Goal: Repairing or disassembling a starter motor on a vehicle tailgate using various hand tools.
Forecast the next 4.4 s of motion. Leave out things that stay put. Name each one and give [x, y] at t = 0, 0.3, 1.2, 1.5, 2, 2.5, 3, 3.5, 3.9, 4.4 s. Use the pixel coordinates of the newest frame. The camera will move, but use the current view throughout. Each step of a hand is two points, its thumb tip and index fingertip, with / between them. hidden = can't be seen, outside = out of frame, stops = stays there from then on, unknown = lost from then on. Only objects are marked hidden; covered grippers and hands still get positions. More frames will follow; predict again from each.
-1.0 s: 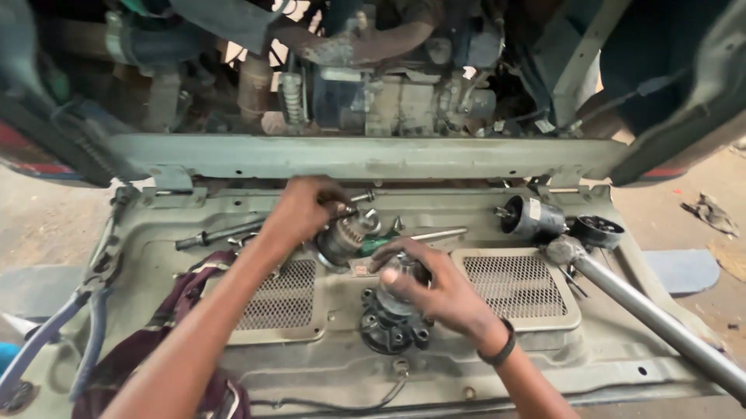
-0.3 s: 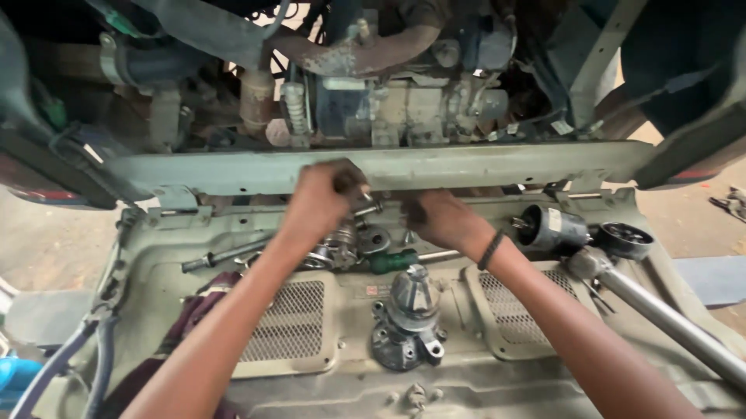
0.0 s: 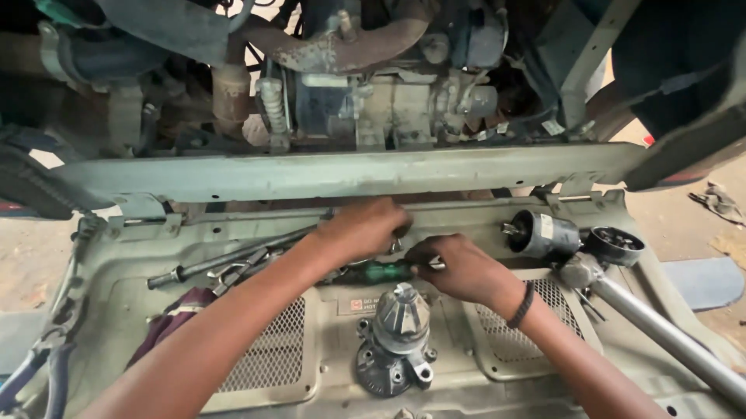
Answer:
starter drive gear assembly with bearing: [335, 264] [338, 268] [195, 288] [164, 302] [165, 288] stops
green-handled screwdriver: [394, 271] [431, 280] [414, 262] [409, 258] stops
chrome ratchet handle: hidden hidden [300, 261] [277, 243] [260, 226] [283, 221] [276, 225] [231, 248] stops
silver combination wrench: hidden hidden hidden [312, 265] [312, 265] [321, 267] [298, 242] [234, 362] [218, 366] [218, 366]
small steel sleeve: hidden hidden hidden [191, 240] [222, 250] stops
left hand: [387, 235]/[396, 227] [384, 244]/[380, 238] [268, 265]/[267, 256] [216, 254]/[213, 243] [291, 280]/[291, 274] [288, 274]/[293, 270] [288, 262]/[287, 251] [236, 325]/[253, 321] [292, 279]/[297, 278] [328, 238]/[339, 228]
right hand: [413, 273]/[409, 260] [428, 272]/[435, 257] [364, 273]/[366, 247] [338, 238]/[344, 225] [296, 207]/[304, 186] [314, 196]/[324, 188] [357, 271]/[344, 263] [368, 274]/[344, 272] [357, 277]/[346, 276] [362, 233]/[358, 224]

